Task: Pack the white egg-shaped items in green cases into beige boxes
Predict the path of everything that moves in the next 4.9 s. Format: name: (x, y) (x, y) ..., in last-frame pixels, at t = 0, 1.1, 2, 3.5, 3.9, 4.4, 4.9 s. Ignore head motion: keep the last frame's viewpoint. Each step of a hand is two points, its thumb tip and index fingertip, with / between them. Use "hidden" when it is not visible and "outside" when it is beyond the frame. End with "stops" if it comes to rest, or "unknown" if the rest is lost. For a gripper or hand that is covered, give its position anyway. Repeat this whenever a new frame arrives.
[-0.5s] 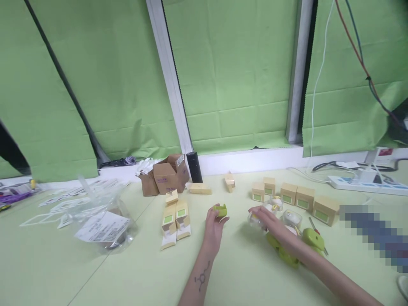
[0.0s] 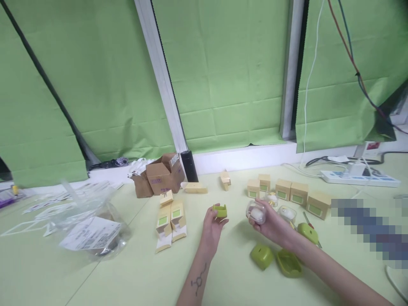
green plastic case half: (220, 211) (242, 214) (244, 215) (243, 225) (245, 230) (252, 225) (236, 208)
white egg-shaped item: (256, 214) (263, 208) (259, 219) (258, 225) (258, 229) (264, 226) (265, 225)
left hand: (217, 211)/(218, 206) (238, 214)/(243, 208) (241, 216)/(250, 217) (244, 229)/(242, 227) (241, 222)/(240, 224) (243, 221)/(243, 228) (236, 213)/(238, 204)
right hand: (255, 201)/(249, 211) (254, 205)/(252, 203) (249, 217)/(245, 218) (246, 236)/(241, 216) (245, 243)/(239, 217) (251, 234)/(252, 222) (257, 211)/(253, 200)

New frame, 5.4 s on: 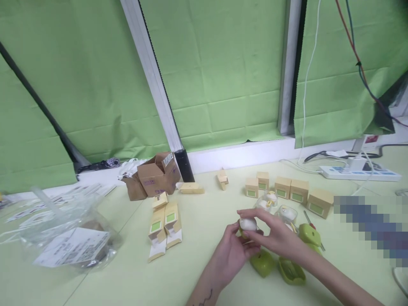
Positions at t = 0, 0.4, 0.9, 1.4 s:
white egg-shaped item: (248, 224) (246, 228) (245, 231) (245, 232)
left hand: (241, 223)/(252, 228) (238, 221)/(254, 235) stops
right hand: (247, 232)/(239, 216) (247, 234)/(239, 221) (245, 240)/(235, 225) (244, 240)/(236, 226)

